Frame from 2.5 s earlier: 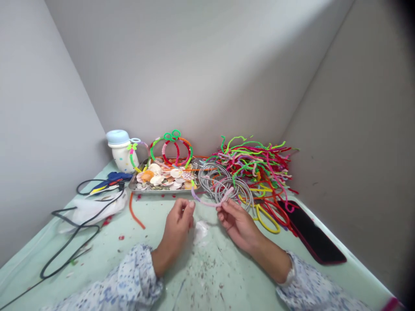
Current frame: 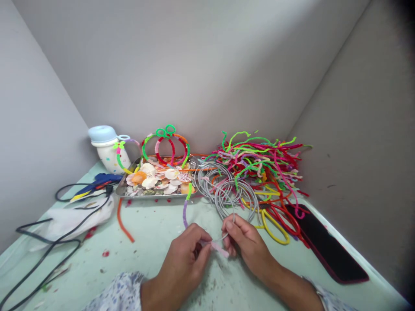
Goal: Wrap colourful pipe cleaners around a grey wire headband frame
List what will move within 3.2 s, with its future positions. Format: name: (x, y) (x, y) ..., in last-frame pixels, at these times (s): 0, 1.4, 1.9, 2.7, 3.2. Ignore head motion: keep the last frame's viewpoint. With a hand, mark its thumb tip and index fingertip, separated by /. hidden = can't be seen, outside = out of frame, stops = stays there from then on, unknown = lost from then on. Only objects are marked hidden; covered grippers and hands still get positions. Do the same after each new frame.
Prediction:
pale pink pipe cleaner: (219, 249) (208, 233) (209, 231) (214, 226) (212, 227)
left hand: (210, 243)/(212, 248) (207, 237)/(206, 248) (210, 243)/(207, 237) (207, 240)/(216, 241) (207, 240)/(217, 238)
right hand: (226, 220)/(224, 233) (226, 230)/(223, 243) (226, 221)/(225, 233) (228, 218)/(226, 229) (227, 217)/(226, 231)

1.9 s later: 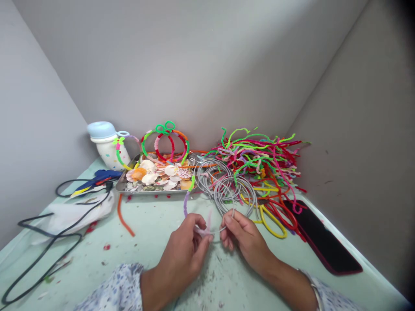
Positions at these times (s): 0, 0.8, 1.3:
left hand: (209, 236)/(206, 230) (206, 233)/(215, 234) (206, 233)/(216, 231)

